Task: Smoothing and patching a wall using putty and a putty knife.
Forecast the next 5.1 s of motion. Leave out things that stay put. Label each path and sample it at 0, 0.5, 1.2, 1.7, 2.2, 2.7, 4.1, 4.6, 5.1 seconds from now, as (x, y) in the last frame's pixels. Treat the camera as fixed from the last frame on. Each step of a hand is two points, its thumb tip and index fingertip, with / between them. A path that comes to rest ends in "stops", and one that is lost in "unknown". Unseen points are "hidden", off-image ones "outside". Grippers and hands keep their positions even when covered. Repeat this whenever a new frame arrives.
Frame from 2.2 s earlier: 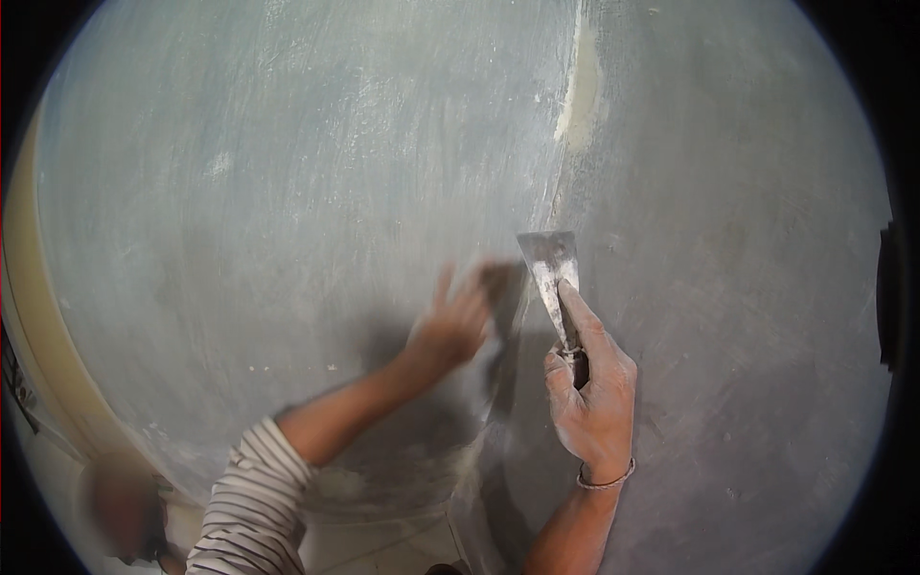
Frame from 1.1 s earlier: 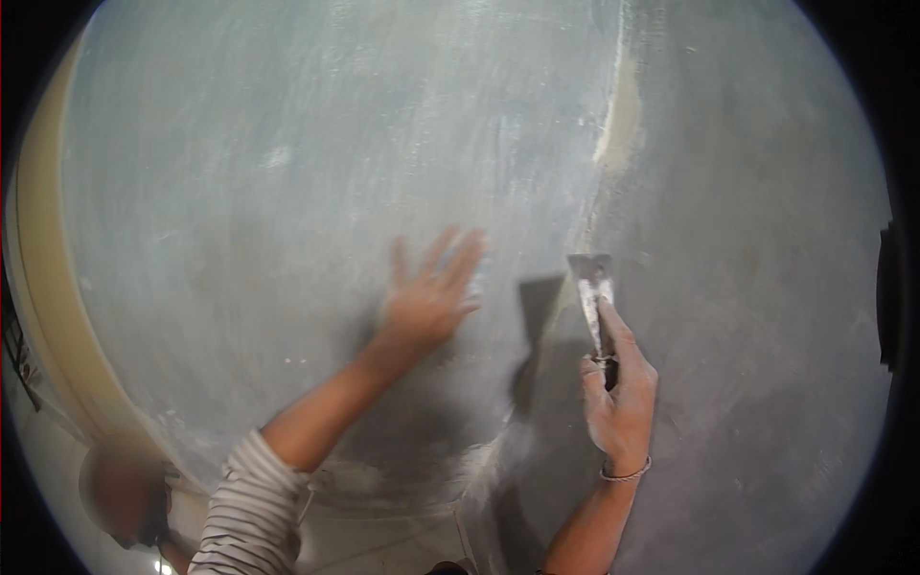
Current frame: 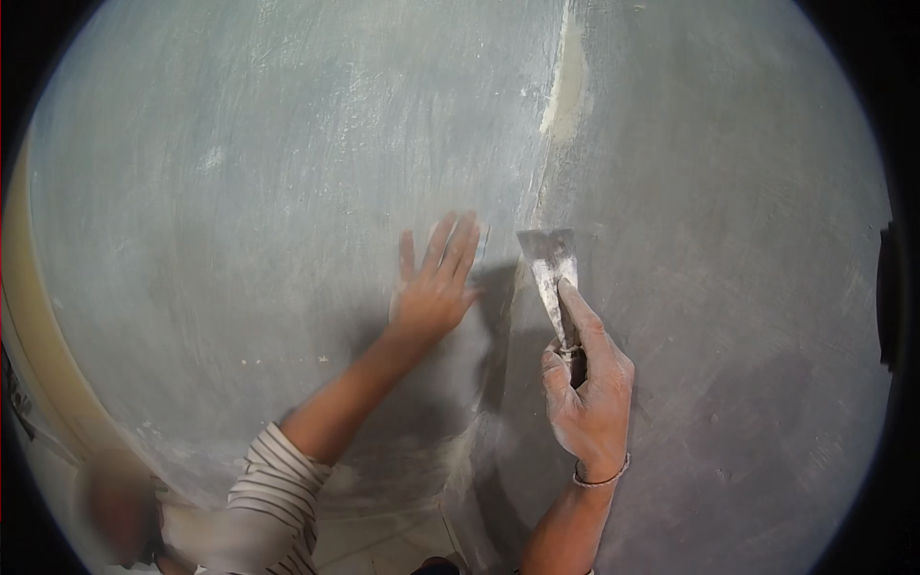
metal putty knife with wooden handle: (558, 295) (560, 295) (558, 291) (555, 298) (556, 306) (555, 309) (541, 313) stops
folded blue and white sandpaper: (471, 247) (471, 265) (489, 254) (500, 266) (402, 216) (331, 129) (533, 86) (522, 146) (516, 205)
left hand: (475, 287)/(472, 226) (478, 304)/(487, 258) (485, 289)/(514, 257) (497, 310)/(517, 273) (406, 257)/(408, 204) (378, 185)/(360, 130) (536, 117)/(545, 80) (528, 186)/(537, 145) (521, 240)/(527, 199)

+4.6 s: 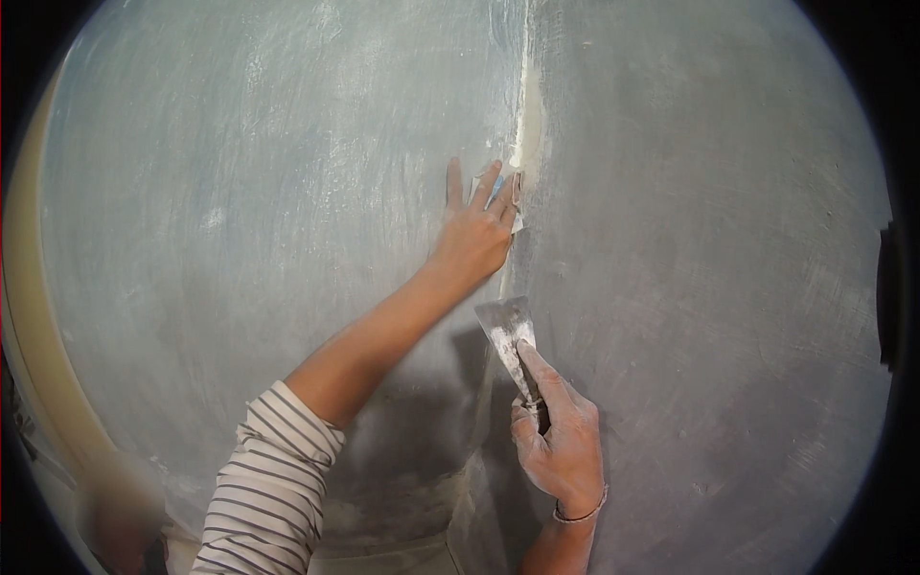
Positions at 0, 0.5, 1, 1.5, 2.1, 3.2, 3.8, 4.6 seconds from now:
folded blue and white sandpaper: (499, 194) (496, 253) (479, 321) (464, 222) (488, 273) (454, 366) hidden hidden
left hand: (507, 233)/(514, 191) (502, 287)/(507, 246) (491, 366)/(502, 332) (460, 276)/(472, 239) (485, 308)/(501, 278) (446, 400)/(455, 371) (336, 555)/(333, 545) (358, 569)/(358, 572)
right hand: (525, 414)/(530, 347) (532, 409)/(531, 347) (527, 415)/(527, 350) (530, 414)/(530, 350) (527, 414)/(519, 353) (528, 406)/(526, 347) (385, 543)/(381, 507) (450, 545)/(443, 528)

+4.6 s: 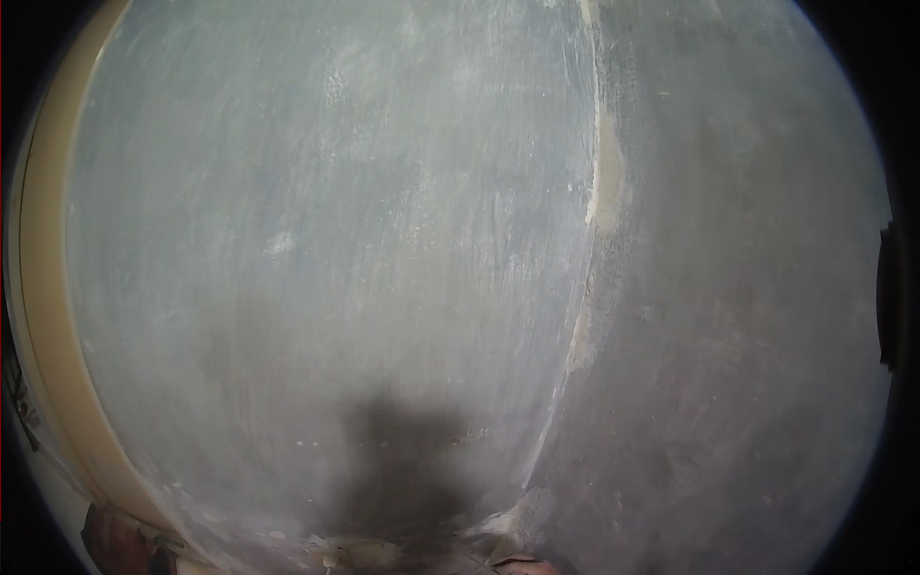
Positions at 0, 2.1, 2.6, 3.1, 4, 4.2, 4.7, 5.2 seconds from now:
metal putty knife with wooden handle: hidden hidden hidden outside outside outside (356, 492) (428, 380)
folded blue and white sandpaper: hidden hidden hidden hidden hidden hidden (542, 486) (560, 315)
left hand: outside outside outside outside outside outside (347, 507)/(338, 494) (435, 384)/(437, 367)

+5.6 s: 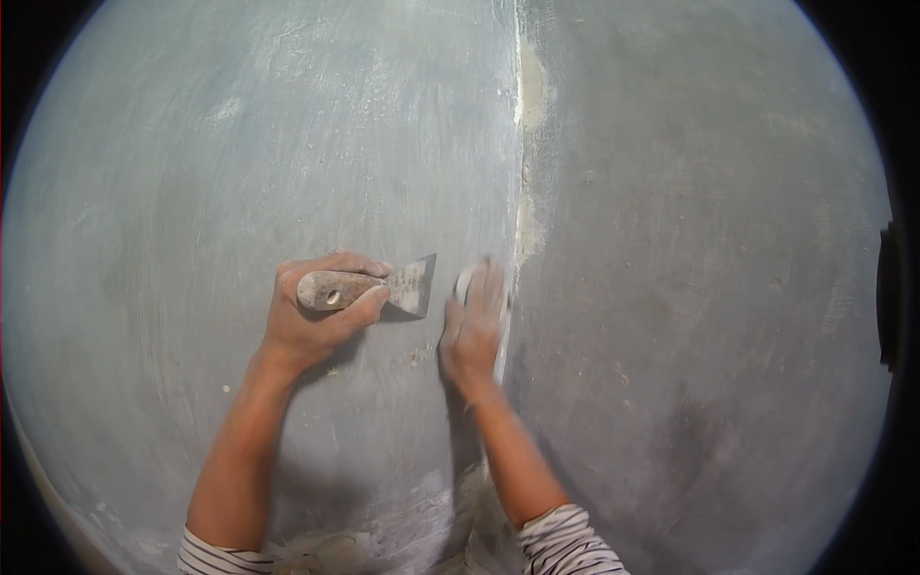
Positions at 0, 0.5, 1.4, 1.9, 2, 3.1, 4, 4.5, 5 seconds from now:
metal putty knife with wooden handle: (374, 289) (391, 277) (392, 288) (393, 291) (393, 291) (405, 303) (406, 311) (418, 310) (425, 302)
folded blue and white sandpaper: (471, 285) (486, 243) (480, 338) (483, 349) (487, 342) (508, 263) (496, 294) (511, 258) (499, 267)
left hand: (378, 294)/(381, 274) (391, 296)/(386, 283) (395, 300)/(384, 290) (396, 302)/(384, 294) (397, 304)/(385, 295) (410, 317)/(397, 308) (418, 325)/(399, 315) (427, 323)/(410, 310) (435, 316)/(419, 309)
right hand: (449, 302)/(483, 264) (444, 270)/(503, 226) (472, 354)/(482, 331) (470, 355)/(481, 330) (474, 354)/(483, 330) (504, 291)/(510, 257) (493, 307)/(496, 279) (508, 268)/(513, 237) (499, 288)/(502, 253)

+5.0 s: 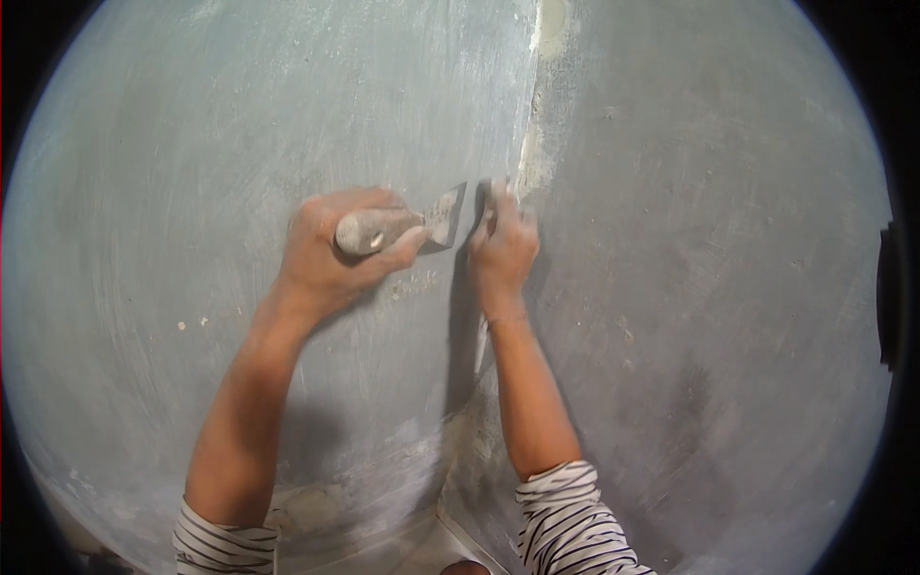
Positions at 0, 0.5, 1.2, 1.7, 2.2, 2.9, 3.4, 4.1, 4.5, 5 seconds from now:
metal putty knife with wooden handle: (410, 226) (405, 243) (398, 262) (390, 271) (421, 224) (411, 235) (415, 232) (365, 268) (355, 269) (380, 254)
folded blue and white sandpaper: (493, 198) (490, 242) (502, 202) (493, 203) (490, 202) (499, 199) (507, 203) (451, 280) (436, 288) (483, 207)
left hand: (421, 242)/(403, 234) (410, 259)/(393, 241) (400, 281)/(386, 256) (399, 291)/(384, 270) (429, 240)/(414, 231) (412, 250)/(400, 231) (417, 250)/(405, 236) (370, 281)/(358, 266) (357, 286)/(348, 269) (385, 267)/(370, 252)
right hand: (491, 221)/(498, 183) (485, 258)/(491, 235) (496, 223)/(496, 193) (492, 226)/(493, 194) (486, 216)/(490, 186) (495, 216)/(500, 194) (507, 207)/(509, 183) (451, 305)/(450, 267) (443, 304)/(439, 272) (482, 225)/(474, 190)

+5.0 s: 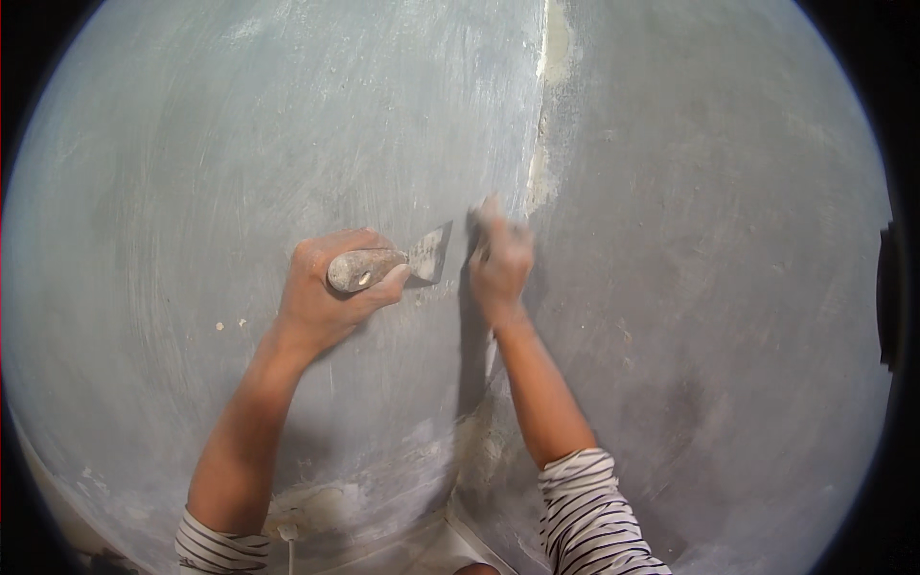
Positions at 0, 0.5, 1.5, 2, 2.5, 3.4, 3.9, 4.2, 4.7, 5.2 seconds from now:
metal putty knife with wooden handle: (398, 263) (365, 246) (361, 248) (383, 244) (377, 225) (405, 250) (406, 267) (419, 269) (420, 263) (417, 257)
folded blue and white sandpaper: (487, 220) (482, 206) (446, 243) (458, 230) (482, 166) (483, 214) (483, 277) (499, 222) (484, 268) (498, 229)
left hand: (403, 275)/(389, 261) (372, 261)/(360, 255) (368, 259)/(358, 254) (391, 255)/(381, 250) (383, 233)/(375, 232) (412, 260)/(398, 257) (411, 277)/(396, 274) (423, 278)/(411, 275) (425, 270)/(413, 268) (419, 265)/(411, 262)
right hand: (486, 236)/(479, 204) (472, 232)/(474, 200) (448, 268)/(442, 224) (457, 259)/(458, 215) (483, 194)/(479, 151) (480, 239)/(484, 200) (476, 296)/(485, 258) (484, 254)/(491, 218) (477, 291)/(481, 255) (489, 248)/(494, 218)

